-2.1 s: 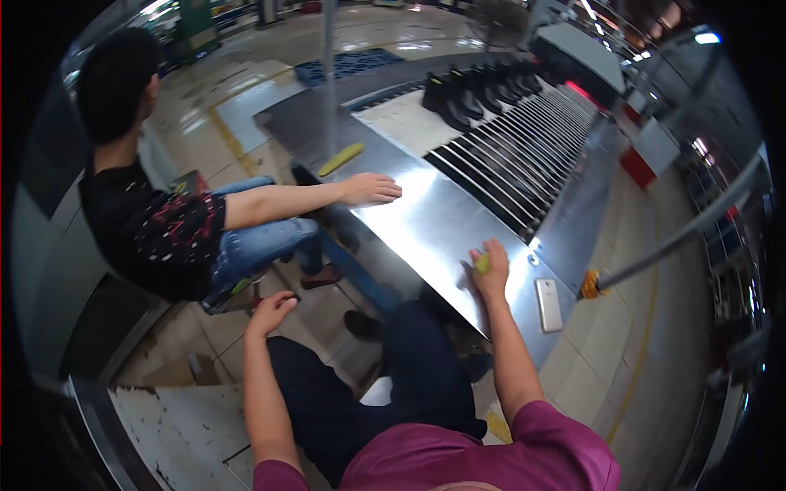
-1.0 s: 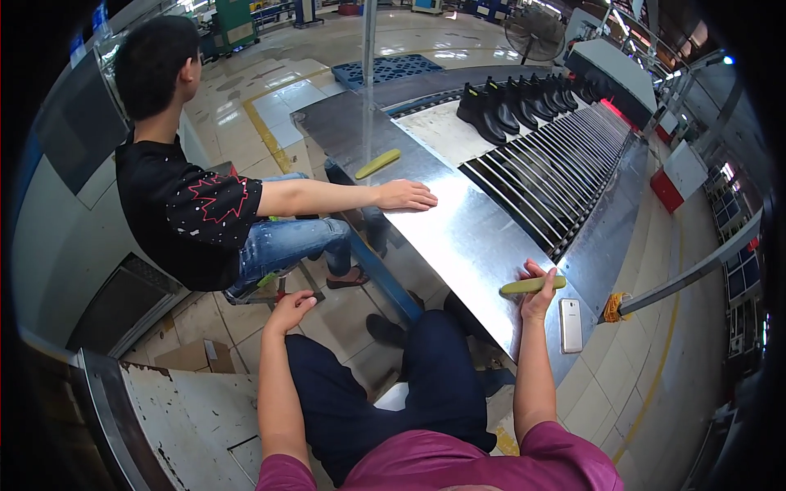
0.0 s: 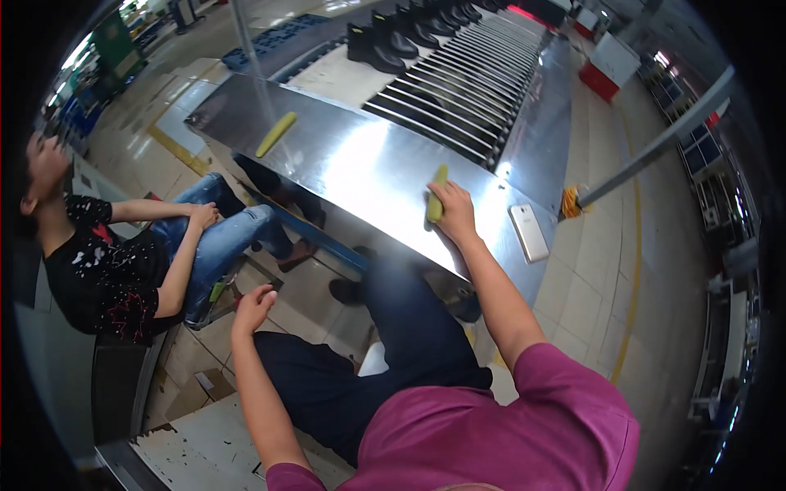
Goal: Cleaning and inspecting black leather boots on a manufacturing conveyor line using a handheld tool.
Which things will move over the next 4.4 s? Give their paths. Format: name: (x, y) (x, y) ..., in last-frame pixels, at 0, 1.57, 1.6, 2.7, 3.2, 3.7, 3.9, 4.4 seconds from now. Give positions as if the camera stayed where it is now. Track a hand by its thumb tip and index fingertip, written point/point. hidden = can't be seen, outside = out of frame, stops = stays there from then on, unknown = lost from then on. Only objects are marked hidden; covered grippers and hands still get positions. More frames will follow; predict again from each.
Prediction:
left hand: (278, 294)/(275, 288) (276, 293)/(276, 294) (276, 292)/(277, 293) (288, 282)/(286, 287) (288, 281)/(286, 285) (290, 281)/(288, 287) (283, 290)/(286, 288) (283, 297)/(289, 296)
right hand: (436, 204)/(434, 188) (452, 190)/(450, 186) (453, 188)/(451, 185) (440, 195)/(437, 180) (441, 193)/(441, 177) (443, 193)/(443, 177) (441, 194)/(441, 178) (439, 194)/(449, 181)

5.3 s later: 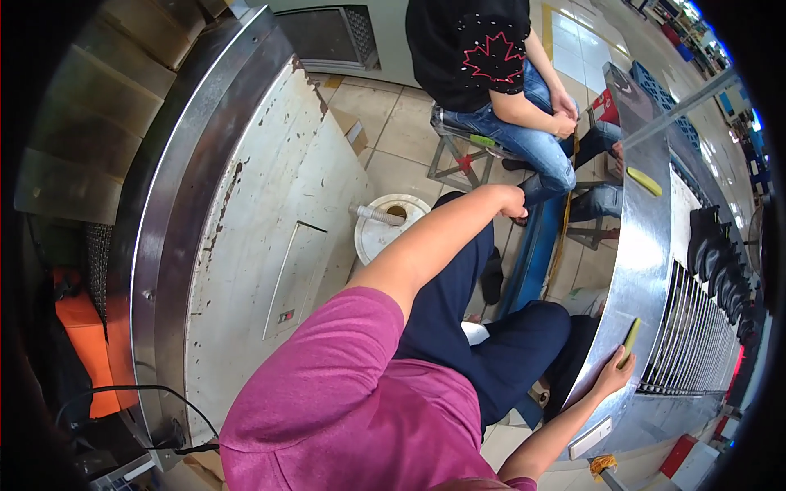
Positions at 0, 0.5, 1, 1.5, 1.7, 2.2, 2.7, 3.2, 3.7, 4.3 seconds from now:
olive-green handheld tool: (628, 342) (628, 344) (628, 344) (630, 342) (631, 347) (633, 344) (643, 357) (639, 373) (630, 385) (621, 366)
right hand: (623, 346)/(631, 351) (624, 349)/(632, 354) (624, 349)/(631, 353) (624, 348)/(631, 354) (623, 349)/(630, 354) (626, 349)/(635, 355) (631, 357)/(641, 365) (631, 362)/(635, 373) (641, 376)/(633, 375) (623, 353)/(636, 352)

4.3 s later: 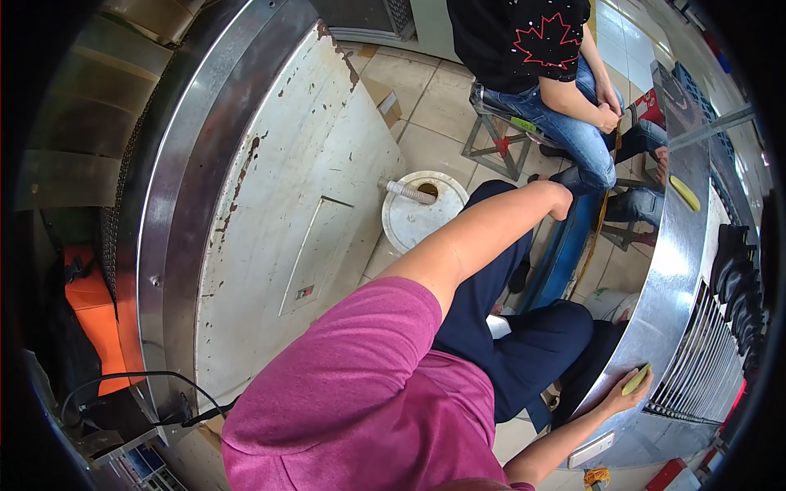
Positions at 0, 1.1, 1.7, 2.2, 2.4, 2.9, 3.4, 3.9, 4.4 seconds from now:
olive-green handheld tool: (635, 381) (635, 392) (633, 388) (637, 386) (632, 403) (631, 383) (631, 383) (625, 385) (624, 376)
left hand: (560, 216)/(556, 211) (562, 217)/(557, 212) (563, 220)/(556, 214) (560, 217)/(548, 213) (559, 216)/(547, 213) (560, 221)/(553, 215) (544, 211)/(547, 222) (557, 215)/(549, 213) (551, 206)/(540, 205)

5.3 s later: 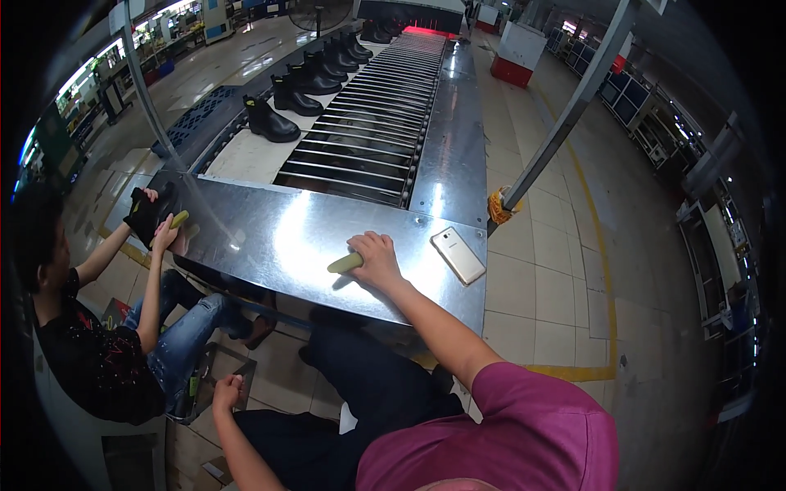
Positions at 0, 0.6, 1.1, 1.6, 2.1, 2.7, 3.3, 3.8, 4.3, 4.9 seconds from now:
left hand: (238, 375)/(241, 382) (237, 376)/(240, 382) (238, 375)/(240, 379) (243, 372)/(243, 379) (237, 355)/(234, 367) (377, 482)/(329, 487) (430, 448)/(386, 469) (221, 310)/(215, 338) (218, 383)/(221, 383) (223, 388)/(228, 385)
right hand: (345, 270)/(347, 243) (349, 266)/(348, 249) (351, 265)/(351, 249) (355, 266)/(354, 251) (352, 262)/(354, 252) (357, 260)/(355, 249) (356, 260)/(355, 249) (358, 260)/(356, 248) (359, 254)/(357, 244) (356, 254)/(353, 242)

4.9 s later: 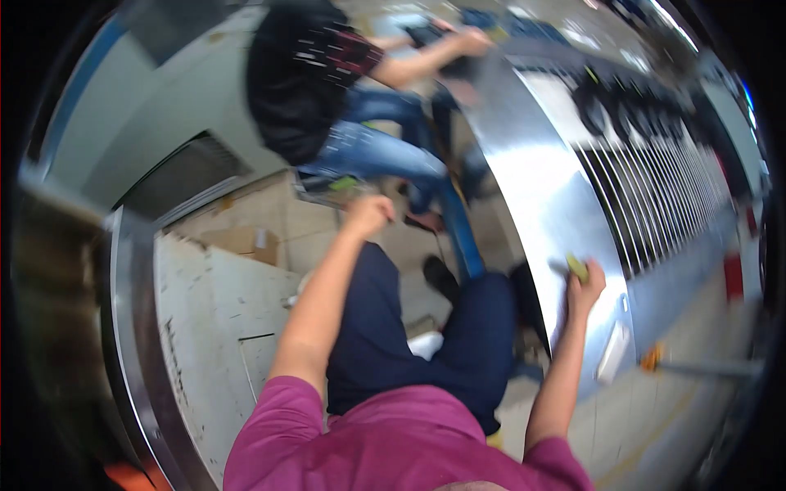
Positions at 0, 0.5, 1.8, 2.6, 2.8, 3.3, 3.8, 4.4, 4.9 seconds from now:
olive-green handheld tool: (577, 269) (574, 264) (606, 256) (602, 233) (596, 202) (600, 213) (605, 211) (602, 213) (596, 206)
black leather boot: (591, 106) (591, 106) (591, 106) (591, 106) (591, 106) (591, 106) (582, 98) (600, 100) (540, 163)
left hand: (381, 213)/(387, 215) (386, 203)/(394, 208) (460, 229)/(454, 227) (431, 194)/(433, 192) (507, 149)/(505, 139) (595, 131)/(581, 107) (594, 124)/(570, 84) (599, 102)/(594, 92) (521, 149)/(545, 157)
right hand: (576, 268)/(585, 261) (573, 270)/(583, 261) (591, 255)/(604, 252) (594, 248)/(596, 234) (581, 211)/(592, 198) (579, 212)/(592, 209) (582, 208)/(599, 201) (581, 208)/(595, 203) (581, 200)/(598, 195)

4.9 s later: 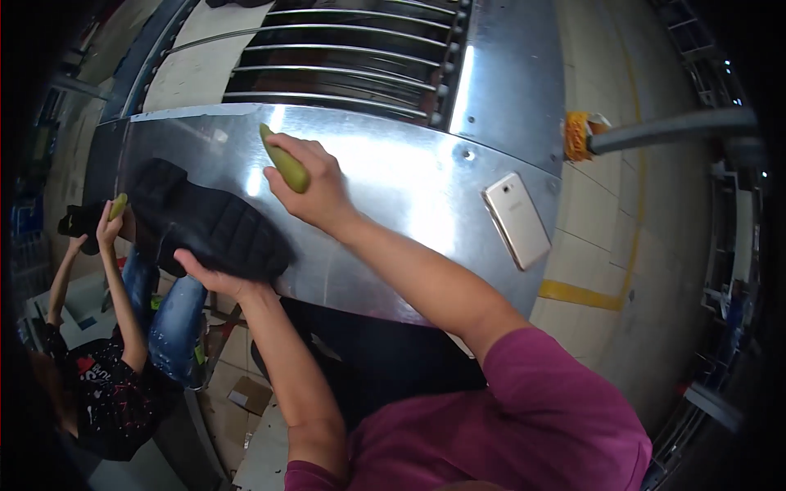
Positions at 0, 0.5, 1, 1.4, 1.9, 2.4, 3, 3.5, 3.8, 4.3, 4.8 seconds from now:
olive-green handheld tool: (285, 160) (334, 252) (334, 252) (334, 252) (334, 252) (326, 250) (348, 239) stops
silver smartphone: (516, 221) (516, 221) (516, 215) (529, 129) (519, 101) (508, 117) (508, 117) (519, 108) (515, 100) stops
black leather boot: (203, 223) (214, 216) (207, 217) (204, 219) (202, 222) (204, 218) (210, 208) (208, 197) (206, 202) stops
left hand: (178, 256)/(201, 199) (193, 223)/(209, 195) (194, 221)/(209, 196) (195, 222)/(206, 197) (197, 220)/(207, 199) (198, 217)/(200, 199) (205, 206)/(207, 189) (203, 203)/(206, 187) (204, 206)/(207, 189) stops
right hand: (272, 172)/(277, 137) (358, 283)/(349, 234) (507, 239)/(545, 198) (526, 152)/(556, 114) (513, 121)/(531, 96) (341, 263)/(334, 232) (367, 244)/(376, 218) (510, 121)/(530, 98) (516, 118)/(532, 86) (527, 119)/(536, 81) (525, 117)/(529, 78)

